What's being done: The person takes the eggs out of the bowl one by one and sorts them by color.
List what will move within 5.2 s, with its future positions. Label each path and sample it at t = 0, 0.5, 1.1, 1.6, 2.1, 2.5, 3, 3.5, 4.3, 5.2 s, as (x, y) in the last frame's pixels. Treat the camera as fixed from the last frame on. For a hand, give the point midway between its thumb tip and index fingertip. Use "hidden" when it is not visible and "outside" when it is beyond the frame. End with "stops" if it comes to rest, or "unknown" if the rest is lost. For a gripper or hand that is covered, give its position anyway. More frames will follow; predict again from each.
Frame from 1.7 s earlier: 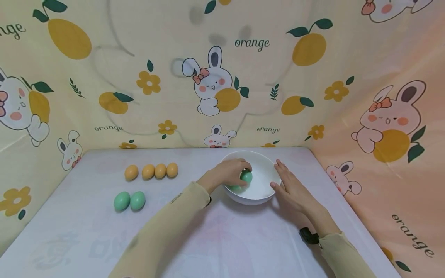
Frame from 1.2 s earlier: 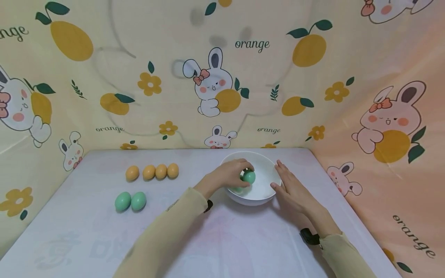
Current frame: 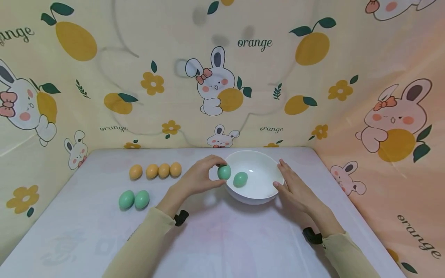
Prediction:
green egg: (224, 172) (200, 175) (179, 184) (166, 193) (158, 197) (156, 197) (155, 198) (155, 198) hidden (156, 197)
left hand: (230, 174) (207, 177) (185, 186) (173, 194) (165, 198) (164, 200) (163, 199) (163, 199) (186, 182) (234, 173)

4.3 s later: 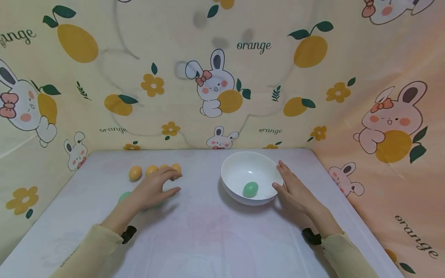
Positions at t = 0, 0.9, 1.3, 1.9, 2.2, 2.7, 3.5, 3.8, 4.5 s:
green egg: (250, 190) (250, 190) (250, 190) (251, 186) (251, 185) (250, 183) (253, 175) (253, 173) (245, 169)
left hand: (185, 183) (234, 174) (249, 179) (256, 187) (257, 187) (257, 186) (260, 178) (259, 175) (250, 171)

